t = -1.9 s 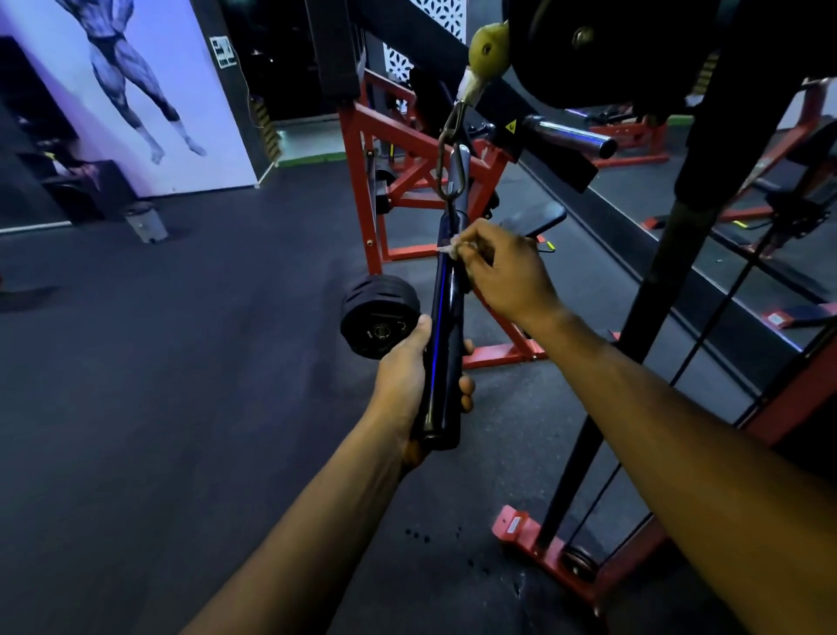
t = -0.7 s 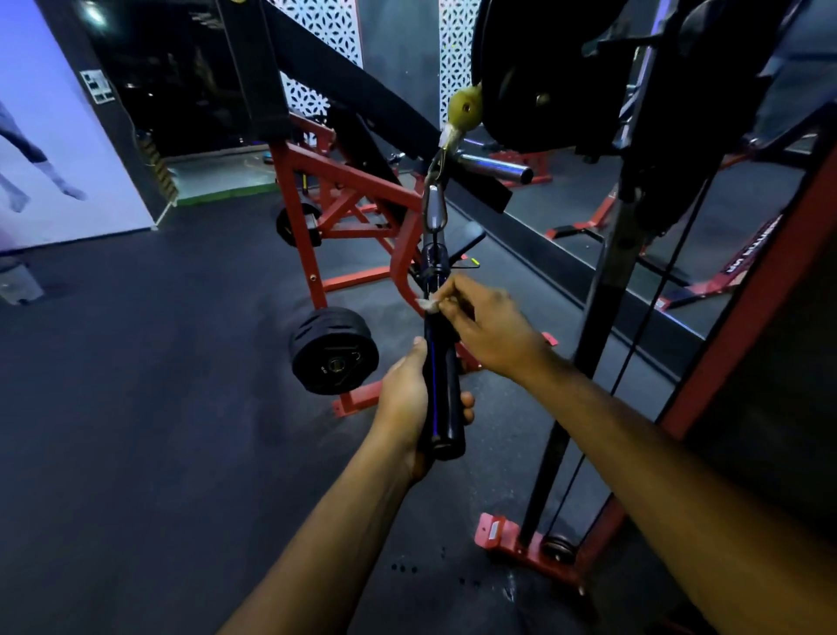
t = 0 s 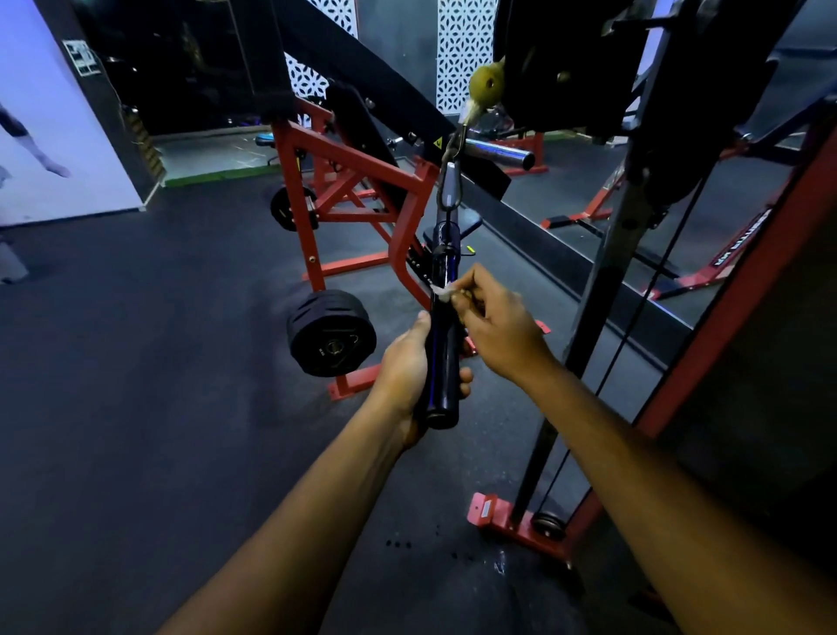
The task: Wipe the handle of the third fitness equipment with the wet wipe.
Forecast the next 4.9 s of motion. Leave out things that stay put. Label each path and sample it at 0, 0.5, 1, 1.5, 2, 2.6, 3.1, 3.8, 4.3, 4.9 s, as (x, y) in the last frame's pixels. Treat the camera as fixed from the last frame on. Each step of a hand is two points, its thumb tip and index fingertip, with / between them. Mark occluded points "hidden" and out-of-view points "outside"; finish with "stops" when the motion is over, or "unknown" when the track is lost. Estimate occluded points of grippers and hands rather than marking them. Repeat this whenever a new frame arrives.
black straight bar cable handle: (446, 255) (449, 260) (452, 263) (451, 261) (451, 263) (475, 242) (507, 243) (506, 247) stops
crumpled white wet wipe: (442, 292) (453, 321) (442, 342) (442, 363) (467, 433) (470, 263) (477, 263) (487, 291) (491, 298) (501, 295)
left hand: (425, 311)/(459, 338) (427, 316)/(457, 338) (431, 318)/(462, 339) (431, 321)/(462, 346) (457, 328)/(459, 338) (455, 314)/(445, 292) (495, 313)/(505, 319) (500, 315)/(507, 322) (503, 318)/(512, 328) (513, 316)/(499, 316)
right hand: (455, 296)/(452, 299) (460, 320)/(461, 327) (459, 346)/(458, 347) (450, 366)/(453, 372) (475, 436)/(468, 436) (470, 275)/(469, 263) (480, 266)/(477, 265) (492, 303)/(487, 297) (486, 312)/(484, 307) (502, 305)/(500, 303)

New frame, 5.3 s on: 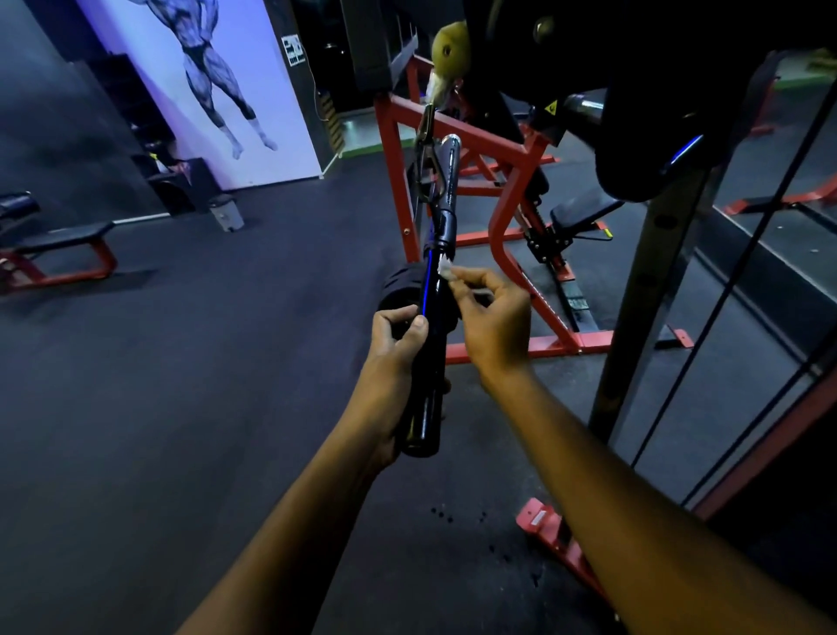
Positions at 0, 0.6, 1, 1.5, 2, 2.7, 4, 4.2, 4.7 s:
black straight bar cable handle: (442, 240) (453, 243) (428, 244) (449, 243) (433, 247) (444, 247) (407, 262) (425, 243) (424, 236)
crumpled white wet wipe: (446, 268) (469, 277) (435, 279) (454, 329) (433, 309) (459, 256) (441, 372) (414, 323) (398, 250)
left hand: (427, 316)/(427, 313) (443, 337)/(443, 319) (443, 343)/(418, 304) (432, 341)/(430, 309) (427, 348)/(425, 314) (447, 346)/(436, 314) (404, 317)/(461, 321) (411, 279)/(461, 282) (425, 266)/(445, 257)
right hand: (449, 277)/(449, 272) (478, 279)/(474, 271) (447, 291)/(445, 285) (466, 337)/(460, 328) (450, 316)/(440, 305) (457, 267)/(456, 259) (453, 383)/(438, 365) (430, 333)/(415, 318) (404, 244)/(400, 247)

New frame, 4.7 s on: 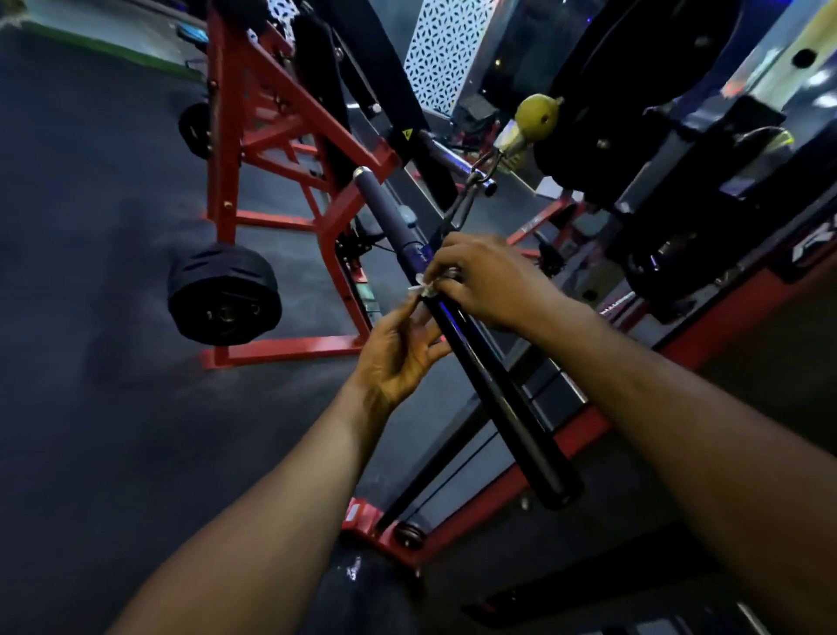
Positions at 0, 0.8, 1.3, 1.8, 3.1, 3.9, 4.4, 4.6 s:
black straight bar cable handle: (421, 266) (425, 269) (419, 268) (406, 242) (409, 243) (415, 255) (463, 309) (484, 312)
crumpled white wet wipe: (424, 284) (433, 296) (420, 297) (385, 324) (362, 507) (370, 535) (401, 415) (424, 320)
left hand: (420, 297)/(442, 292) (440, 273)/(462, 298) (419, 268)/(446, 289) (408, 249)/(423, 276) (416, 245)/(426, 278) (424, 249)/(435, 282) (423, 314)/(426, 318) (401, 294)/(422, 245)
right hand: (438, 280)/(425, 280) (445, 298)/(436, 294) (438, 304)/(426, 287) (393, 329)/(387, 322) (366, 534)/(354, 511) (376, 537)/(381, 522) (399, 429)/(400, 410) (419, 333)/(424, 318)

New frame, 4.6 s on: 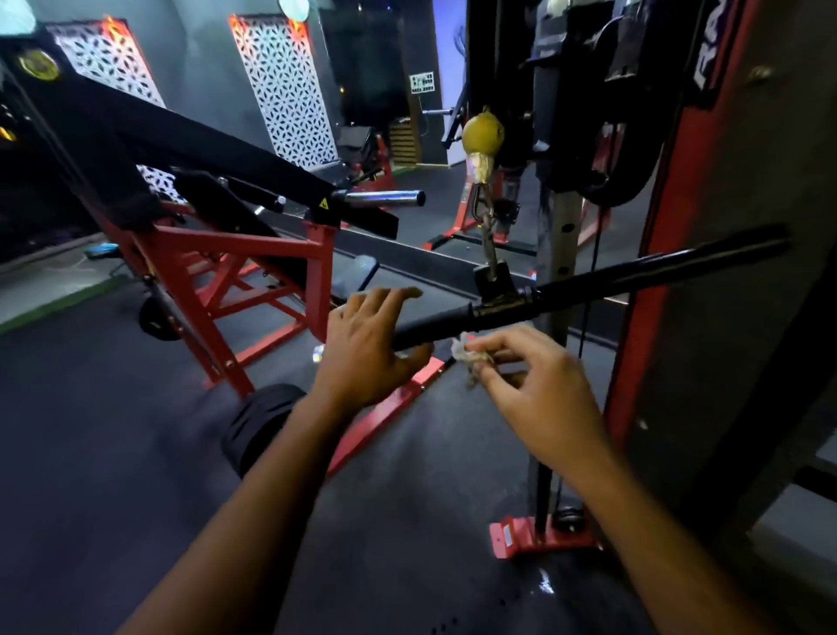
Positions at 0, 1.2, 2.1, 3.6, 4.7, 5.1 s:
black straight bar cable handle: (504, 309) (446, 319) (447, 308) (464, 320) (475, 324) (477, 323)
crumpled white wet wipe: (468, 354) (433, 338) (421, 318) (440, 347) (450, 370) (449, 366)
left hand: (431, 344)/(417, 294) (394, 435)/(410, 387) (365, 415)/(360, 386) (379, 446)/(389, 413) (385, 460)/(394, 438) (387, 460)/(396, 441)
right hand: (472, 365)/(467, 351) (431, 344)/(438, 339) (428, 320)/(428, 317) (439, 347)/(442, 338) (456, 378)/(448, 360) (454, 368)/(453, 356)

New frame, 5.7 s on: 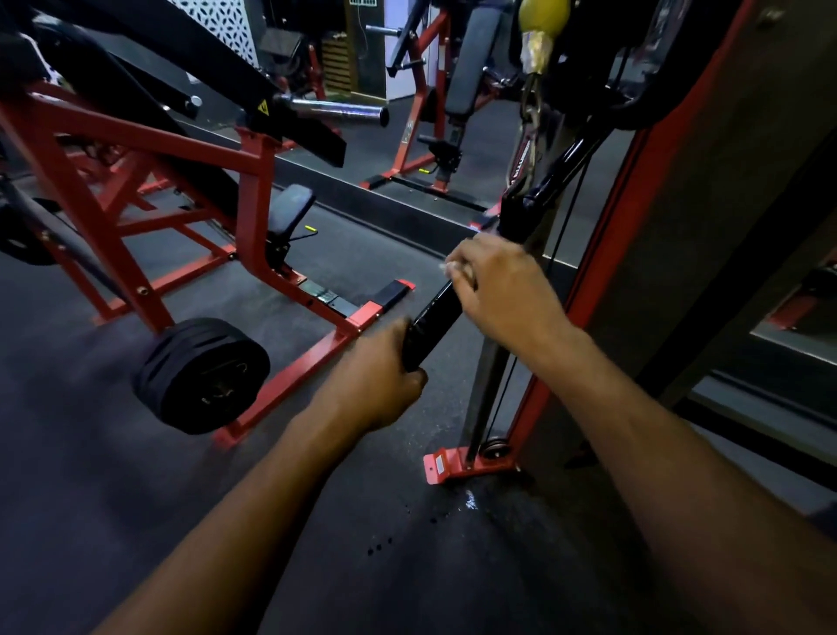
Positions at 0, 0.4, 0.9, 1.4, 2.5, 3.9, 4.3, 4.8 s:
black straight bar cable handle: (510, 233) (506, 230) (499, 212) (456, 216) (424, 216) (437, 218) (450, 214) (456, 218)
crumpled white wet wipe: (454, 270) (432, 280) (453, 244) (384, 260) (371, 256) (379, 248) (411, 234) (391, 246)
left hand: (423, 369)/(424, 324) (414, 339)/(394, 325) (408, 332)/(390, 300) (361, 342)/(352, 287) (337, 330)/(328, 309) (328, 347)/(343, 311) (333, 336)/(340, 288) (340, 326)/(334, 293)
right hand: (447, 264)/(451, 265) (429, 278)/(433, 279) (453, 234)/(459, 236) (381, 256)/(386, 261) (370, 251)/(380, 258) (381, 250)/(386, 252) (416, 232)/(416, 230) (396, 252)/(395, 245)

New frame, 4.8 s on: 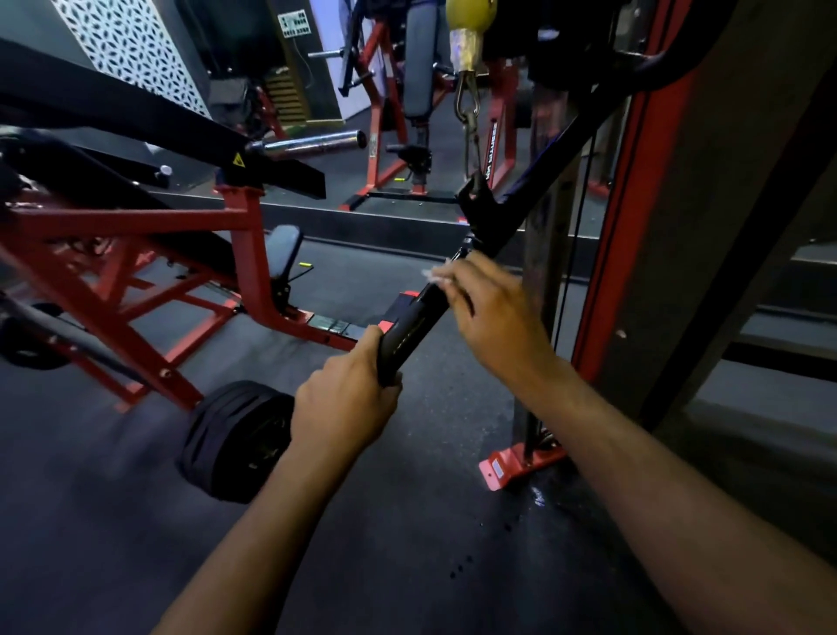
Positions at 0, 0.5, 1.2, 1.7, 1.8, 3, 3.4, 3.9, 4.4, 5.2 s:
black straight bar cable handle: (493, 229) (506, 231) (514, 234) (523, 233) (526, 233) (524, 235) (529, 231) (527, 232) (523, 239) (516, 247)
crumpled white wet wipe: (434, 276) (475, 262) (465, 313) (491, 316) (519, 285) (467, 297) (516, 266) (447, 326) (458, 301) (443, 319)
left hand: (398, 372)/(382, 339) (402, 396)/(413, 375) (416, 404)/(418, 388) (434, 403)/(429, 391) (440, 405)/(433, 393) (443, 405)/(438, 391) (457, 392)/(434, 368) (443, 424)/(437, 379) (441, 424)/(426, 413) (422, 440)/(419, 427)
right hand: (442, 281)/(437, 274) (480, 265)/(476, 258) (477, 327)/(479, 309) (492, 317)/(497, 305) (506, 296)/(511, 282) (485, 311)/(481, 297) (522, 272)/(521, 259) (458, 333)/(449, 317) (464, 305)/(461, 297) (448, 321)/(447, 315)

